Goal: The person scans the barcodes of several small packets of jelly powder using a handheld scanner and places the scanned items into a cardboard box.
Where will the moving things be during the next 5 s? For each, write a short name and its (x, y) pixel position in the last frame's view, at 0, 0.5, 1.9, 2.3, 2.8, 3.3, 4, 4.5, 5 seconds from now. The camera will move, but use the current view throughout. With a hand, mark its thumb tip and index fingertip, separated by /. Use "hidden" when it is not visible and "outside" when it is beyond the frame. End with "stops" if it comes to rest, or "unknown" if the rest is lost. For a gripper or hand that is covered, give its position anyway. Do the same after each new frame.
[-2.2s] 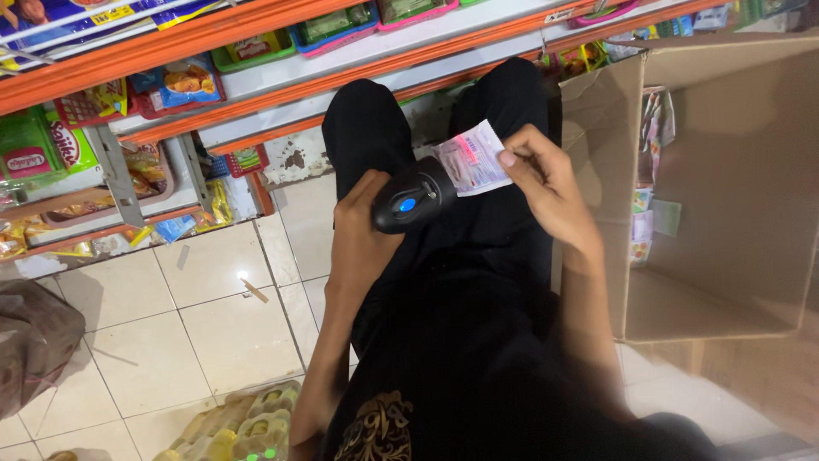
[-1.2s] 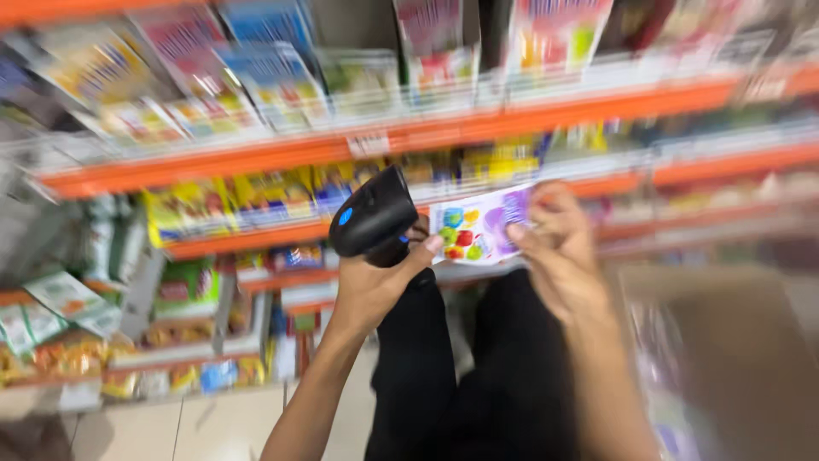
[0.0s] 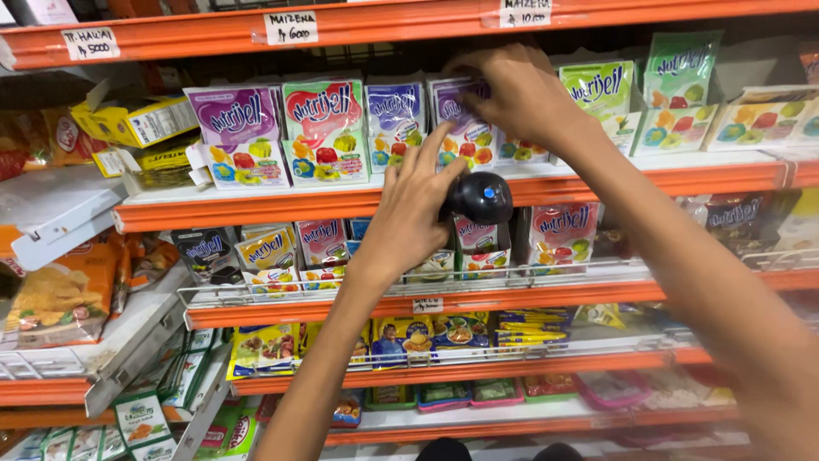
black handheld barcode scanner: (479, 199) (526, 339) outside outside outside outside outside outside outside
purple jelly powder packet: (461, 105) (481, 92) stops
left hand: (440, 225)/(463, 173) (520, 335)/(521, 305) outside outside outside outside outside outside outside
right hand: (460, 92)/(454, 67) (647, 330)/(652, 312) outside outside outside outside outside outside outside

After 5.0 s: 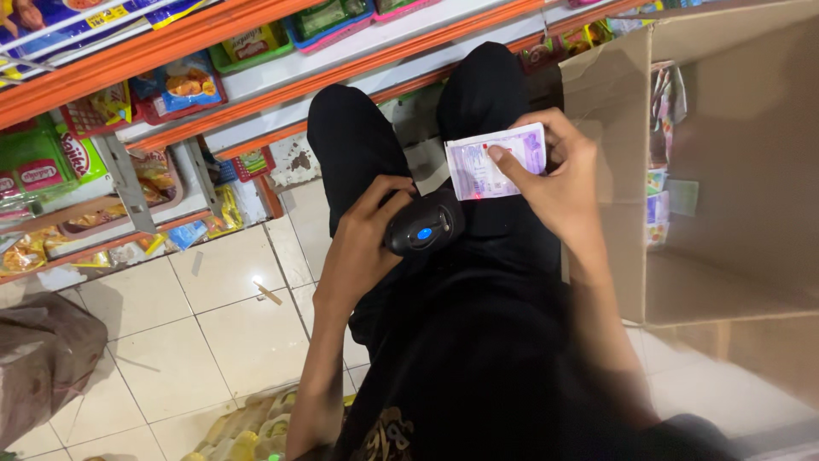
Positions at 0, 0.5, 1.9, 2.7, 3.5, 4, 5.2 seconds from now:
black handheld barcode scanner: (424, 225) (420, 223) hidden hidden hidden hidden (591, 200)

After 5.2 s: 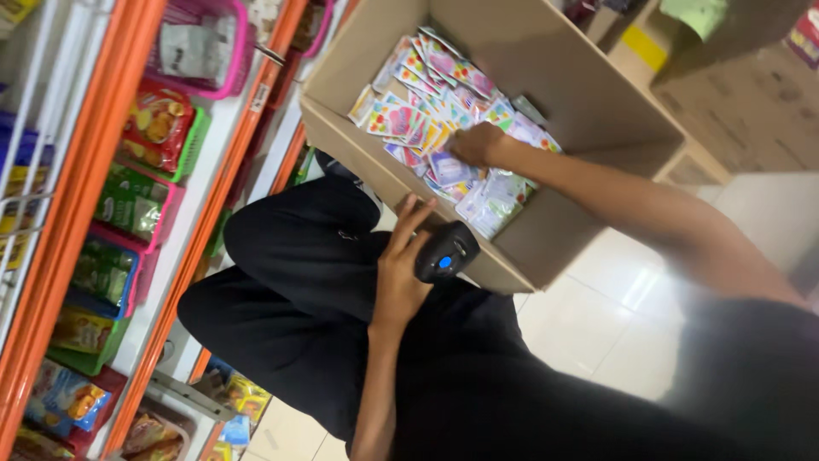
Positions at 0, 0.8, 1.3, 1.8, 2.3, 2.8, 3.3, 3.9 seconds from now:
black handheld barcode scanner: (445, 252) (370, 383) (285, 423) (305, 417) outside outside (236, 452) (212, 439)
blue-violet jelly powder packet: (449, 166) (397, 264) (337, 324) (307, 411) (314, 409) (301, 317) (282, 319) (236, 318)
left hand: (436, 253)/(435, 237) (374, 386)/(350, 373) (329, 406)/(313, 390) (318, 423)/(291, 415) (294, 450)/(252, 441) (247, 448)/(223, 448) (262, 434)/(233, 426) (261, 431)/(232, 402)
right hand: (458, 157)/(460, 157) (420, 251)/(416, 244) (357, 314)/(348, 311) (332, 426)/(283, 409) (320, 401)/(312, 390) (290, 302)/(304, 301) (288, 305)/(299, 297) (262, 350)/(259, 345)

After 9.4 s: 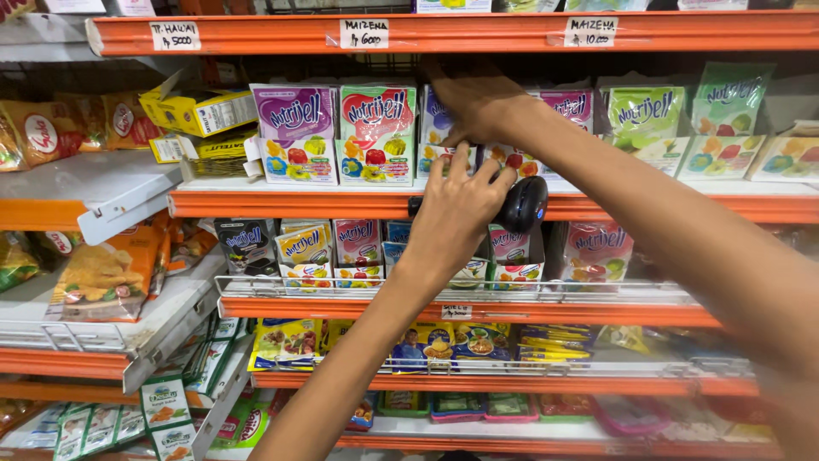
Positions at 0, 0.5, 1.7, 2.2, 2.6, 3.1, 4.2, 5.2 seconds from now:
black handheld barcode scanner: (521, 204) (521, 200) outside outside outside outside outside outside
left hand: (473, 200)/(505, 168) (476, 202)/(511, 166) outside outside outside outside outside outside
right hand: (446, 151)/(425, 51) (433, 137)/(442, 72) outside outside outside outside outside outside

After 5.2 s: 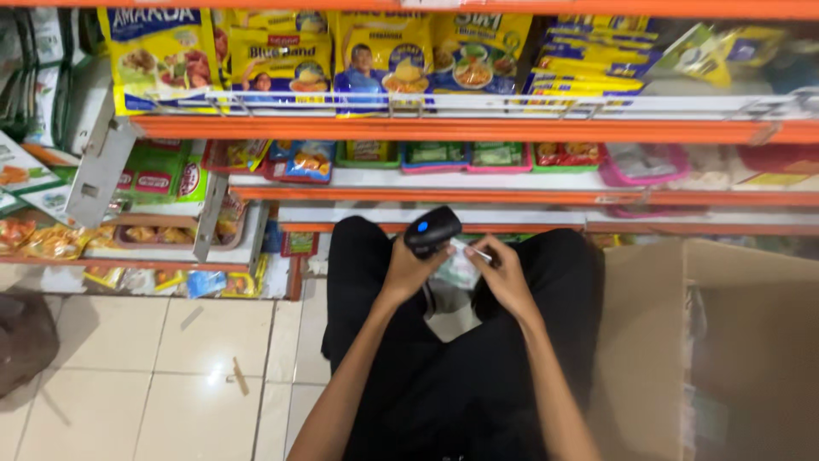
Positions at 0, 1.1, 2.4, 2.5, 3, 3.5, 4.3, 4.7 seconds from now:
black handheld barcode scanner: (431, 230) (441, 233) (467, 248) (467, 250) (465, 251) (428, 234) (428, 239) (518, 222)
green and pink jelly powder packet: (458, 264) (487, 233) (481, 250) (483, 251) (483, 251) (472, 245) (469, 245) (588, 204)
left hand: (451, 252)/(442, 238) (445, 246)/(440, 225) (453, 259)/(460, 237) (454, 259)/(460, 237) (451, 260)/(456, 239) (455, 250)/(449, 240) (464, 260)/(453, 245) (521, 239)/(512, 195)
right hand: (466, 254)/(471, 258) (501, 224)/(498, 229) (490, 245)/(488, 242) (491, 244)/(489, 240) (493, 243)/(489, 243) (486, 244)/(482, 241) (458, 281)/(461, 262) (586, 215)/(576, 189)

